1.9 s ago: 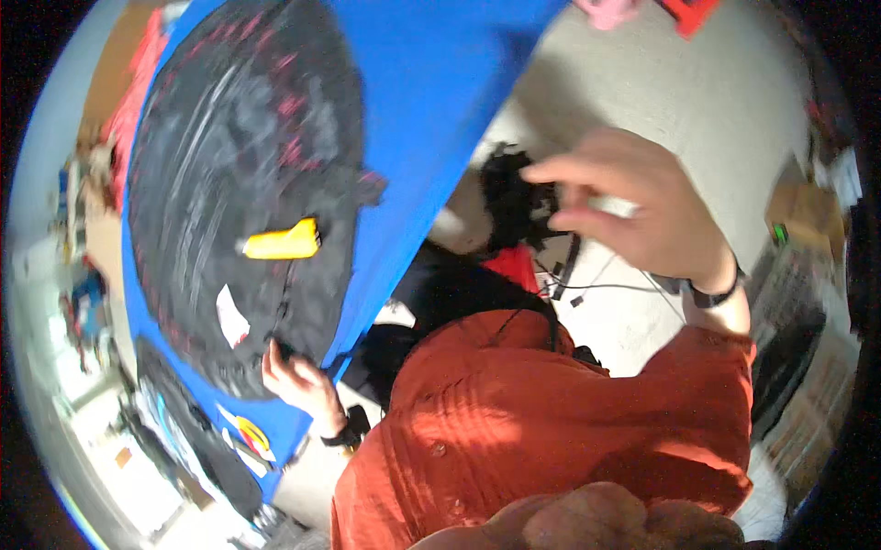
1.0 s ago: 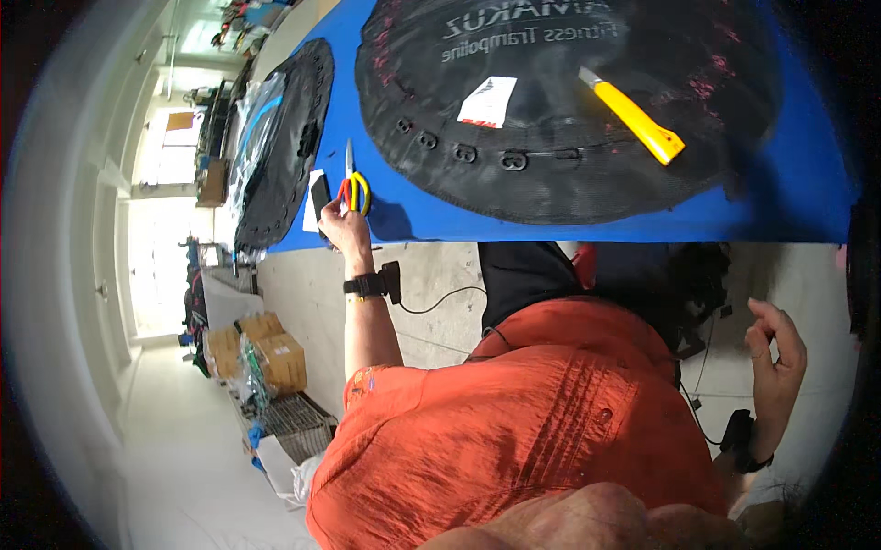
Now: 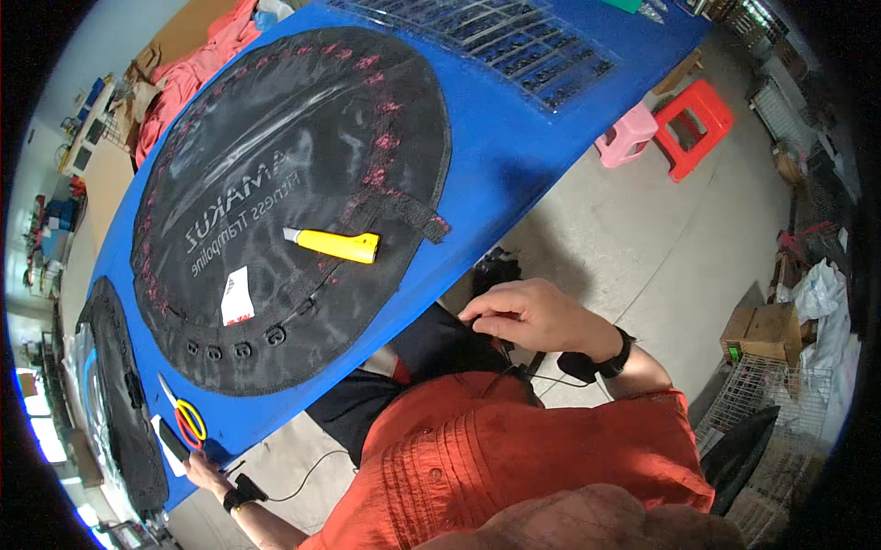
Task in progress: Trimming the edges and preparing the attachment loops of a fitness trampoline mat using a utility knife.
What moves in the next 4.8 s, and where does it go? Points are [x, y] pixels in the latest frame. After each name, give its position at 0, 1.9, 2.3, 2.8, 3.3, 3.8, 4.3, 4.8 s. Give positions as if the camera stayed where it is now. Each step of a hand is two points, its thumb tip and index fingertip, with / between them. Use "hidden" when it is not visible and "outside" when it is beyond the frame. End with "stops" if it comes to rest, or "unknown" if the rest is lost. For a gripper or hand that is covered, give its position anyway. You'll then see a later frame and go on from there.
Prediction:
crumpled white tissue: hidden outside outside [402, 545] outside [453, 541] [373, 404] [211, 419]
left hand: [192, 449]/[197, 454] [347, 360]/[346, 353] [358, 361]/[359, 356] [360, 359]/[360, 353] [362, 361]/[361, 358] [362, 362]/[362, 356] [373, 399]/[371, 356] [206, 426]/[205, 418]
right hand: [480, 329]/[469, 316] [481, 547]/[471, 548] outside outside/[387, 539] [463, 545]/outside [506, 542]/outside [384, 394]/[363, 391] [398, 302]/[378, 288]

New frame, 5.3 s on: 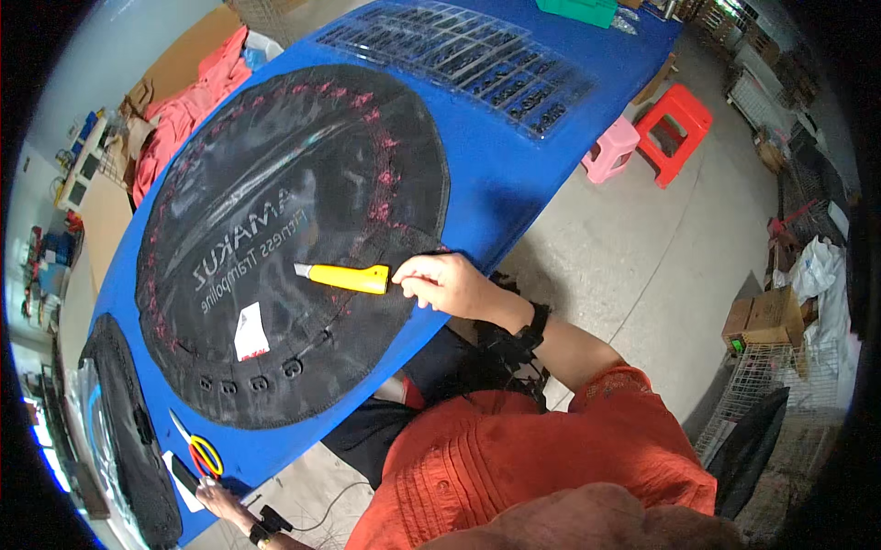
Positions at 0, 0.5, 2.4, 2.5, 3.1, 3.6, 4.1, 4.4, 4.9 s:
left hand: [201, 493]/[196, 495] [205, 474]/[206, 475] [210, 467]/[207, 474] [209, 467]/[207, 474] [198, 459]/[194, 467] [191, 464]/[187, 470] [182, 461]/[178, 465] [176, 460]/[172, 462] [182, 467]/[177, 468]

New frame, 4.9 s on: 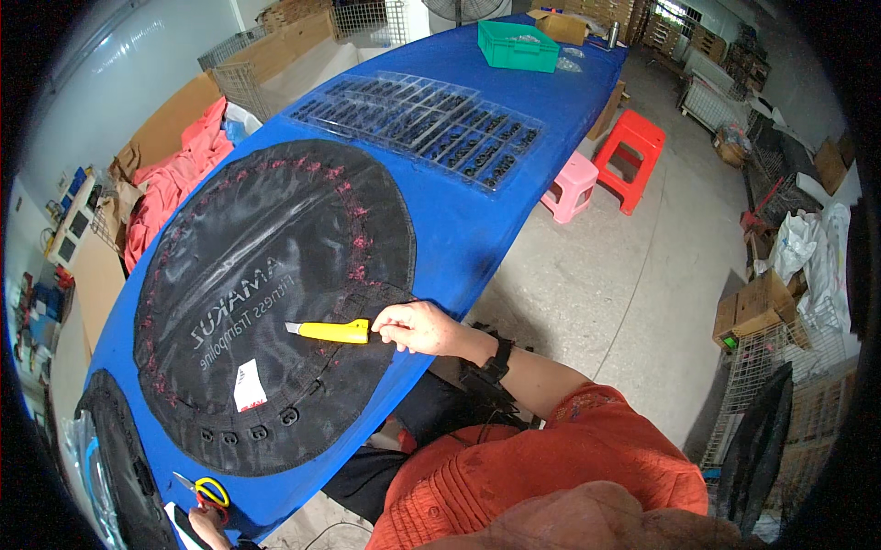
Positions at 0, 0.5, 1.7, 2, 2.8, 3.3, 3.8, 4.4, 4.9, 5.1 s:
left hand: [188, 505]/[183, 505] [244, 486]/[236, 482] [270, 459]/[267, 460] [270, 459]/[267, 461] [274, 457]/[272, 458] [278, 457]/[274, 457] [278, 461]/[275, 459] [353, 407]/[325, 389] [365, 402]/[331, 382] [364, 404]/[335, 384]
right hand: [385, 333]/[377, 331] [387, 330]/[382, 328] [391, 324]/[385, 323] [392, 326]/[385, 324] [401, 313]/[395, 312] [404, 308]/[400, 308] [406, 311]/[400, 310] [380, 335]/[368, 316] [360, 339]/[332, 314] [362, 330]/[329, 311]

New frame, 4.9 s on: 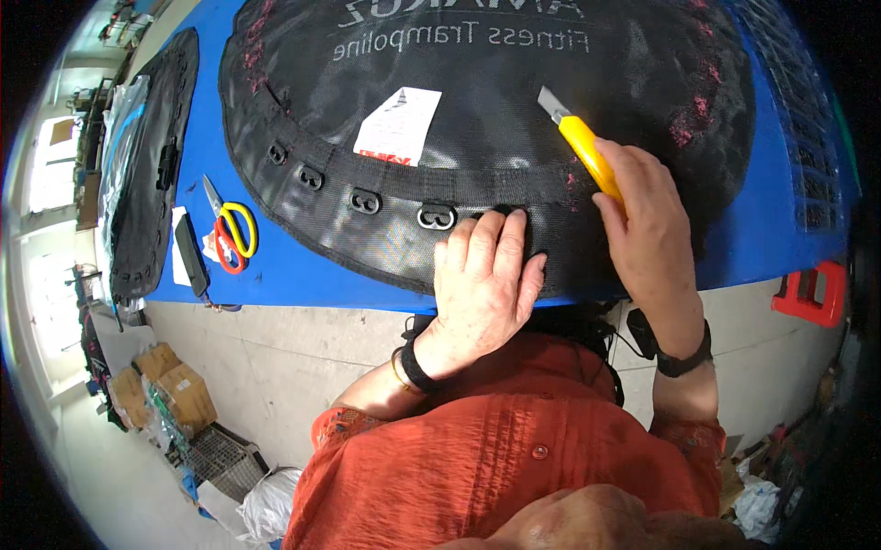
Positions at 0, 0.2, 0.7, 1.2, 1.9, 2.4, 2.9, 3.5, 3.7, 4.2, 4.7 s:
yellow utility knife: [585, 147] [583, 148] [581, 166] [488, 218] [471, 214] [477, 214] [494, 218] [515, 221] [495, 224] [471, 212] [471, 208]
left hand: [533, 264]/[520, 211] [529, 264]/[522, 217] [498, 272]/[479, 223] [476, 264]/[458, 217] stops
right hand: [601, 195]/[607, 139] [613, 188]/[605, 131] [588, 185]/[590, 146] [520, 235]/[497, 196] [519, 231]/[480, 193] [523, 232]/[489, 196] [538, 237]/[507, 198] [552, 240]/[518, 202] [542, 239]/[500, 201] [522, 223]/[475, 189] [523, 219]/[475, 188]

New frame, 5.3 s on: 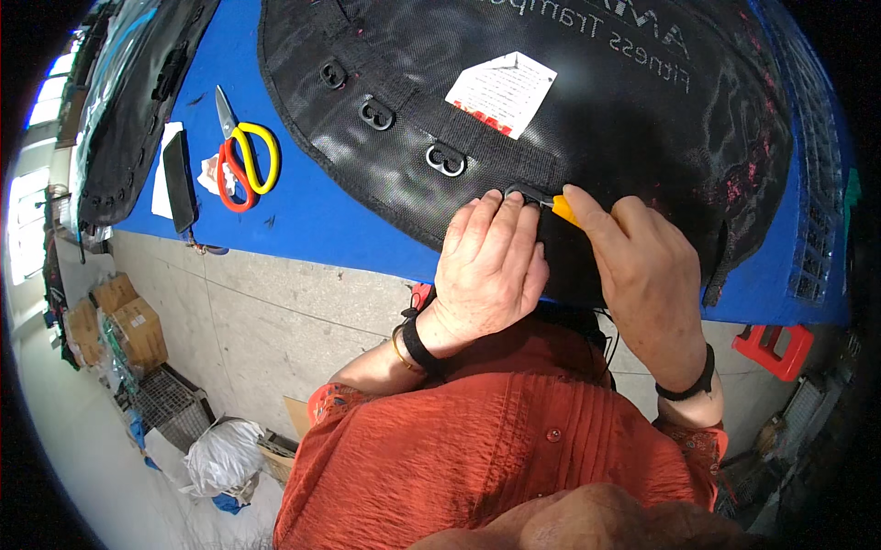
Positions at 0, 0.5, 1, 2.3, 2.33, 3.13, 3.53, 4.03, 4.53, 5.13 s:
yellow utility knife: [566, 209] [577, 215] [586, 218] [564, 205] [563, 205] [572, 212] [586, 217] [577, 218] [561, 209] [556, 208]
right hand: [599, 239]/[578, 193] [610, 247]/[589, 198] [615, 248]/[598, 202] [604, 234]/[579, 188] [603, 234]/[578, 187] [605, 245]/[588, 197] [615, 249]/[600, 202] [611, 249]/[592, 200] [598, 240]/[576, 189] [587, 241]/[572, 193]

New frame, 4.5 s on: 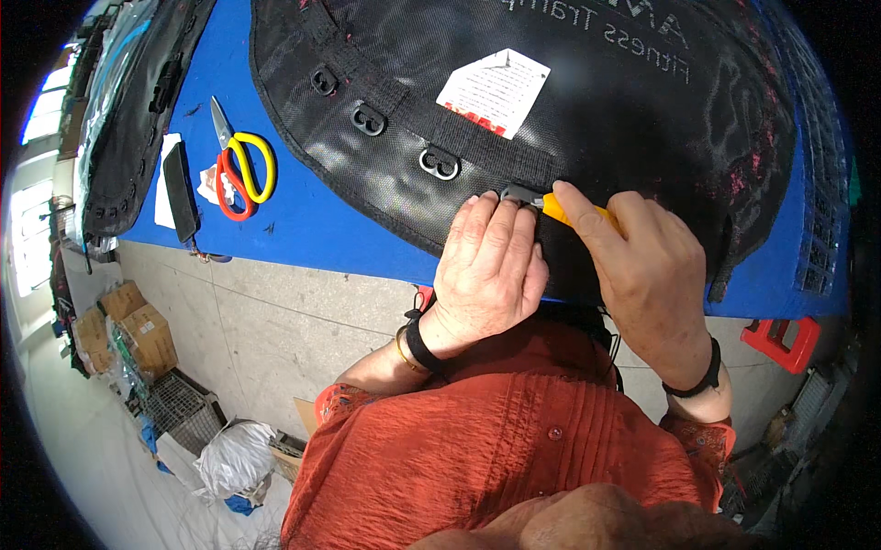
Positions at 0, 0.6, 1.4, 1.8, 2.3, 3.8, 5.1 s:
yellow utility knife: [556, 209] [551, 208] [562, 211] [576, 217] [591, 219] [565, 212] [548, 208]
right hand: [595, 239]/[571, 188] [584, 241]/[567, 192] [594, 246]/[577, 193] [609, 253]/[592, 201] [615, 246]/[603, 201] [599, 240]/[561, 193] [579, 242]/[556, 184]

